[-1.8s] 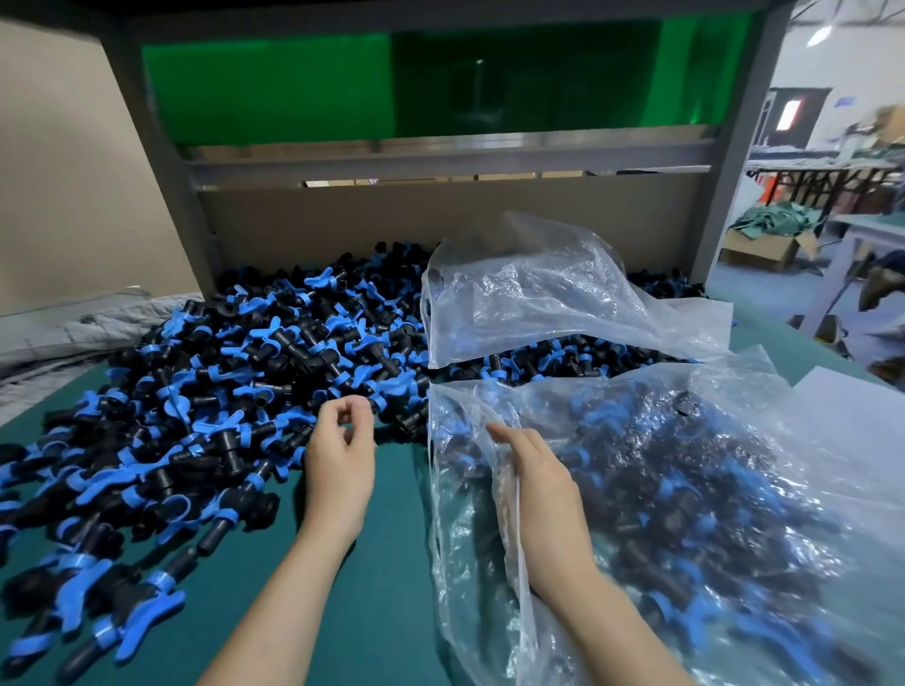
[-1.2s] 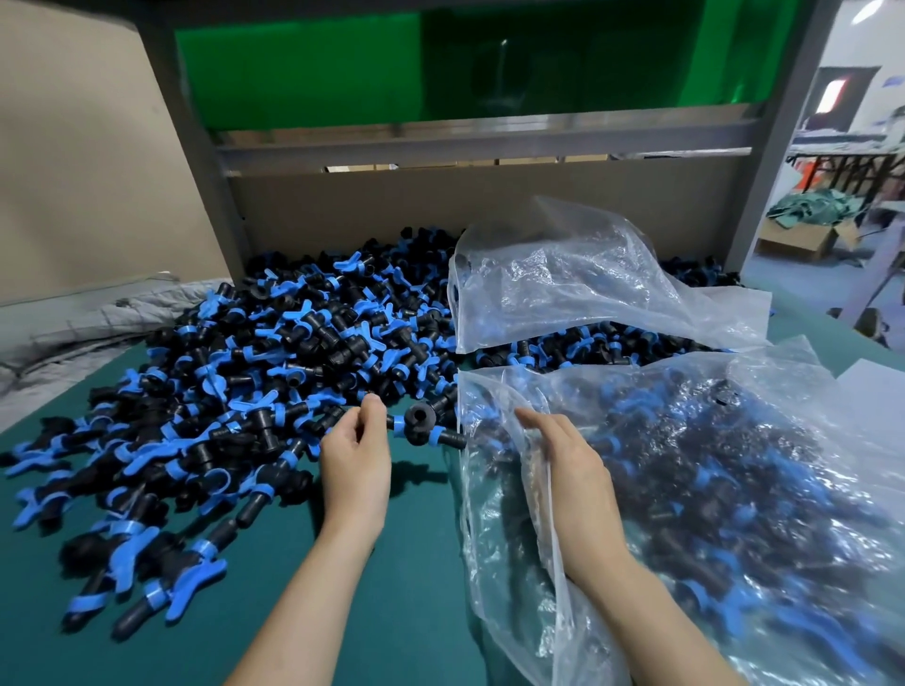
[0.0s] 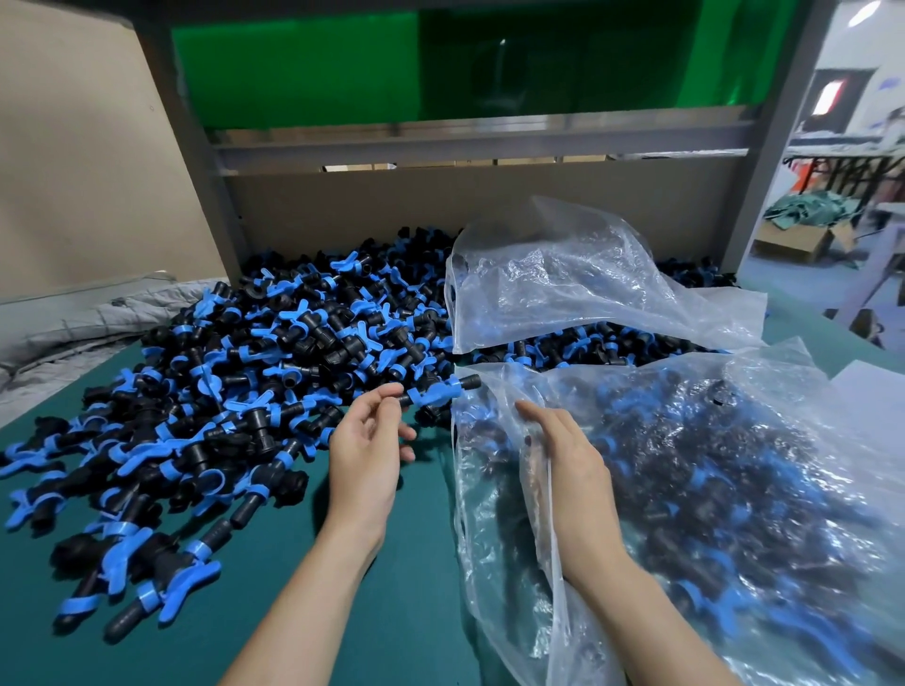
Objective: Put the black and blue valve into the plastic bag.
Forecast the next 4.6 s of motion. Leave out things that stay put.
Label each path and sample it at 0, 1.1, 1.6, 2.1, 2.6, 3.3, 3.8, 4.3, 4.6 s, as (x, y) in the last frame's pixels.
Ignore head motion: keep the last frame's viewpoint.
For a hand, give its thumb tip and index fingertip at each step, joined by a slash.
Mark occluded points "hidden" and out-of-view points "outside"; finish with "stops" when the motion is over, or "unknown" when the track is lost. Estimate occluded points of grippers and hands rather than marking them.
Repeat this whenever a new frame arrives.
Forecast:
clear plastic bag of valves: (700, 509) (699, 500) (699, 501) (697, 495) (689, 493) stops
black and blue valve: hidden (444, 409) (444, 409) (446, 412) (414, 424) (422, 396) (429, 387) (431, 386) (434, 392)
left hand: (390, 403)/(404, 390) (414, 431)/(440, 418) (443, 437)/(437, 402) (440, 425)/(442, 408) (400, 426)/(396, 394) (383, 395)/(396, 419) (404, 406)/(416, 407) stops
right hand: (548, 453)/(517, 399) (513, 445)/(489, 390) (527, 455)/(501, 407) (565, 429)/(556, 382) (560, 434)/(546, 383) (558, 436)/(539, 387) (532, 423)/(539, 394) (536, 418)/(538, 413) (539, 417)/(541, 416)

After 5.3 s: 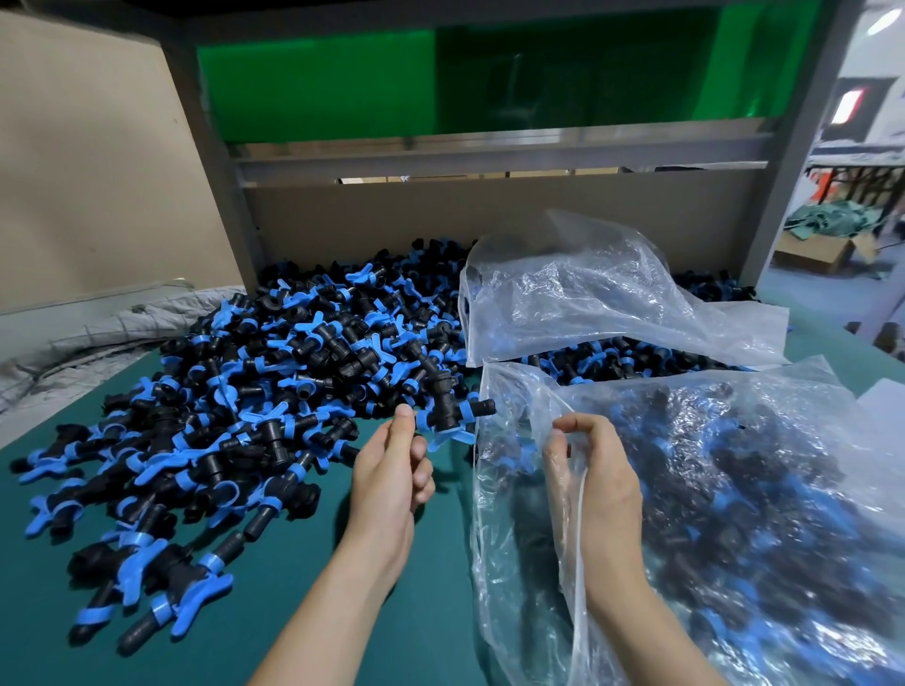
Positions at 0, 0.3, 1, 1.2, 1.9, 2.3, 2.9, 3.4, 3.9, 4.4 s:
clear plastic bag of valves: (714, 523) (742, 536) (775, 549) (731, 532) (708, 524) (709, 527) stops
black and blue valve: (445, 413) (508, 461) hidden hidden hidden hidden hidden hidden hidden hidden
black and blue valve: hidden hidden hidden hidden (419, 392) (423, 408) (425, 429) (419, 425) (417, 443) (393, 426)
left hand: (407, 406)/(414, 438) (466, 440)/(475, 432) (530, 461)/(551, 449) (405, 448)/(415, 443) (420, 401)/(417, 376) (422, 407)/(423, 402) (420, 403)/(418, 410) (434, 413)/(424, 416) (428, 438)/(425, 446) (357, 416)/(372, 417)
right hand: (561, 433)/(557, 427) (570, 399)/(571, 395) (542, 388)/(538, 381) (536, 435)/(535, 432) (531, 450)/(533, 448) stops

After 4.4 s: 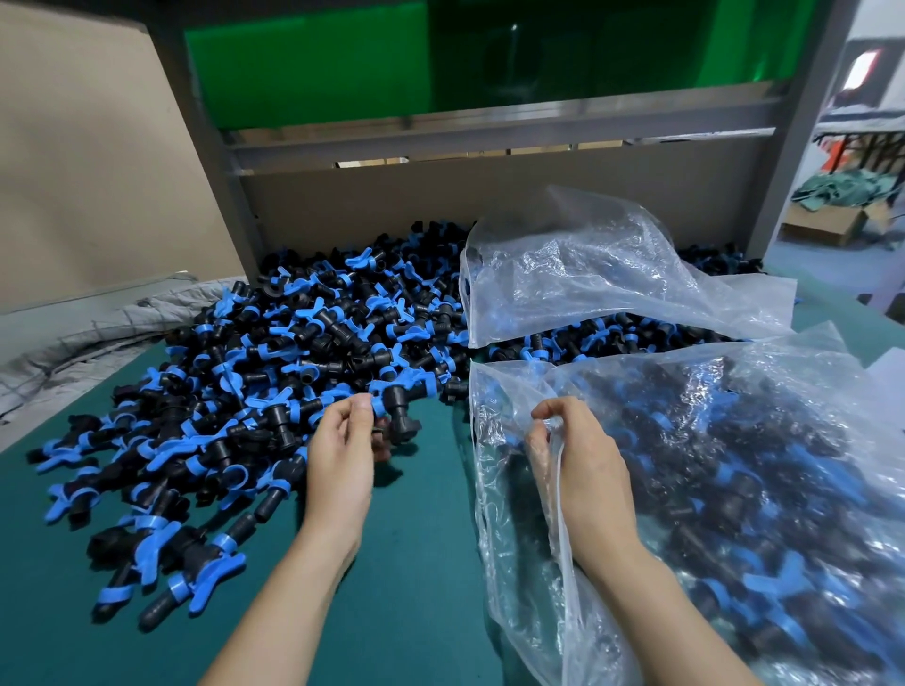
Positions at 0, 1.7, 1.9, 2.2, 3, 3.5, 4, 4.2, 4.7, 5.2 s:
clear plastic bag of valves: (714, 501) (751, 512) (761, 516) (730, 504) (718, 487) (717, 496) stops
black and blue valve: (457, 389) (457, 389) (457, 389) (457, 389) (452, 403) (419, 437) (420, 449) (423, 448) (426, 415) (410, 405)
left hand: (360, 398)/(375, 399) (564, 432)/(577, 447) (583, 417)/(601, 410) (427, 425)/(440, 422) (460, 414)/(436, 410) (382, 438)/(398, 393) (388, 443)/(402, 416) (397, 444)/(405, 431) (384, 413)/(396, 409) (364, 398)/(390, 404)
right hand: (537, 429)/(534, 428) (542, 348)/(541, 338) (558, 347)/(557, 337) (531, 417)/(530, 412) (533, 429)/(537, 432) stops

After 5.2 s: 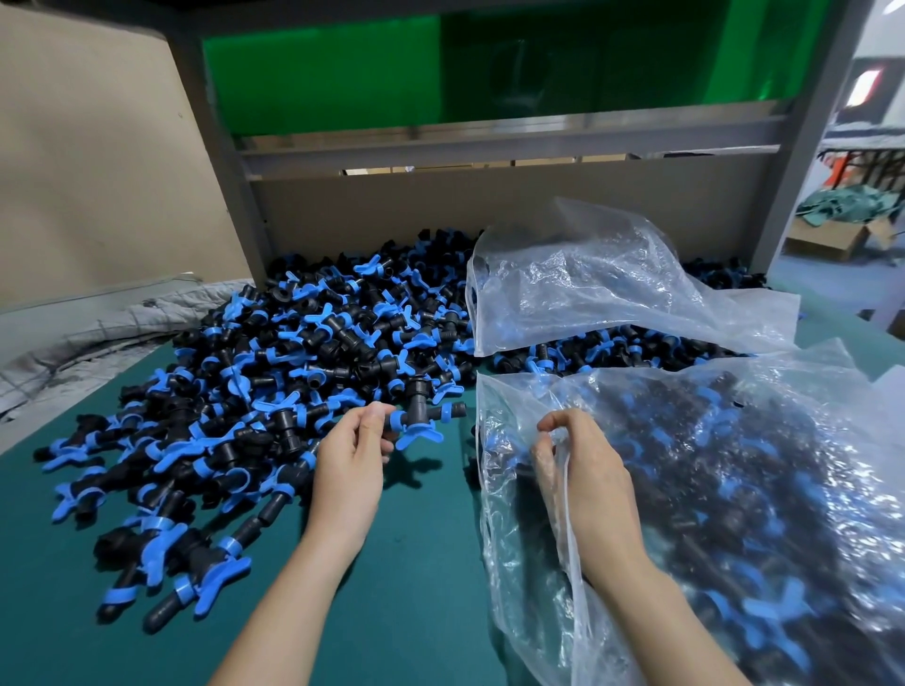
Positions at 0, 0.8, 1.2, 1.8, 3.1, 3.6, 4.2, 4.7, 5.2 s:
clear plastic bag of valves: (718, 509) (775, 534) (738, 506) (727, 501) (720, 514) (777, 538) (776, 517) (716, 504) (720, 506)
black and blue valve: (498, 450) (498, 450) (498, 450) (504, 459) (425, 377) (538, 468) hidden hidden hidden
right hand: (541, 439)/(543, 439) (554, 367)/(552, 354) (558, 410)/(561, 404) (566, 427)/(567, 422) (565, 430)/(566, 427) (575, 376)/(574, 372) (553, 371)/(555, 370) (549, 431)/(551, 432) (551, 432)/(552, 435)

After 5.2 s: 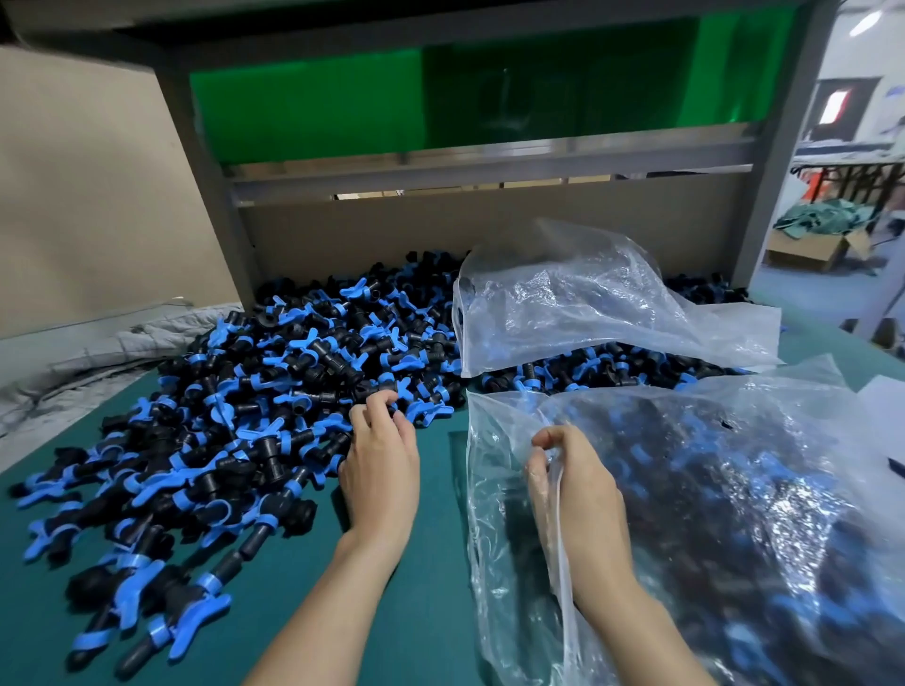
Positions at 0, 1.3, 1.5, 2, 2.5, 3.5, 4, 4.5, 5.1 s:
clear plastic bag of valves: (707, 526) (711, 532) (710, 531) (711, 535) (710, 535) (777, 539) (761, 539) (709, 516) (711, 522)
black and blue valve: (393, 400) (493, 449) (492, 449) (478, 448) (480, 454) hidden hidden hidden hidden
left hand: (399, 410)/(391, 399) (459, 429)/(476, 425) (455, 428)/(466, 435) (432, 420)/(431, 462) (435, 422)/(434, 464) (533, 431)/(572, 444) (525, 447)/(555, 443) (382, 437)/(374, 403) (401, 433)/(390, 434)
right hand: (537, 453)/(538, 457) (526, 463)/(519, 450) (525, 462)/(518, 451) (525, 460)/(516, 459) (526, 457)/(518, 458) (551, 385)/(535, 378) (544, 398)/(528, 384) (534, 447)/(528, 442) (538, 451)/(535, 454)

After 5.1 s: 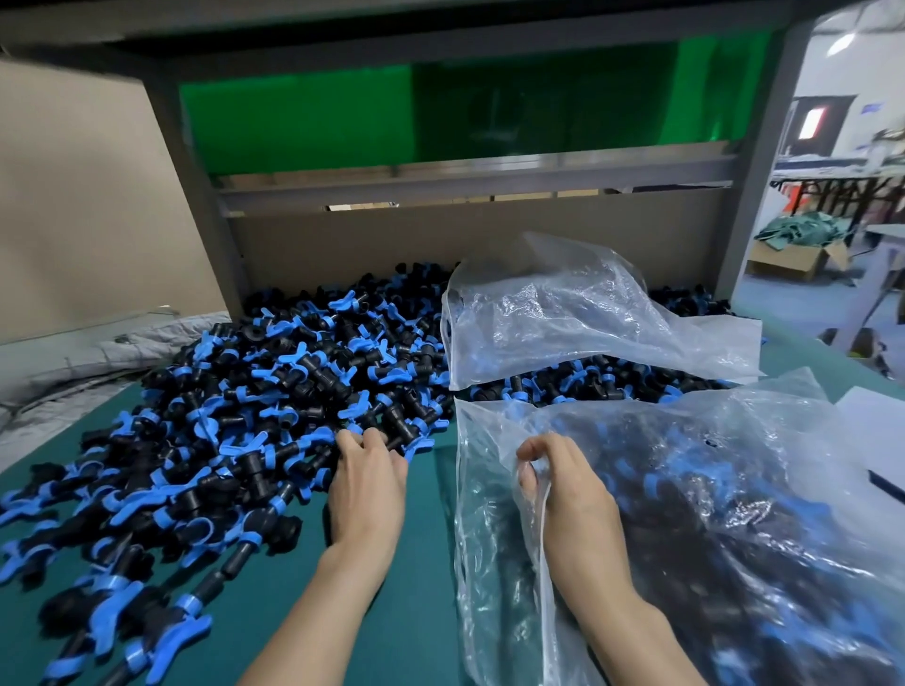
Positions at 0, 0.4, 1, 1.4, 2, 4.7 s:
black and blue valve: (368, 429) (441, 462) (466, 480) (467, 472) (468, 466) hidden
left hand: (388, 447)/(378, 448) (400, 454)/(425, 455) (426, 446)/(448, 477) (433, 450)/(443, 471) (432, 449)/(433, 481) (461, 500)/(470, 485)
right hand: (524, 467)/(521, 469) (514, 471)/(514, 468) (501, 489)/(494, 478) (506, 482)/(504, 481) (505, 481)/(508, 485) (510, 444)/(510, 437)

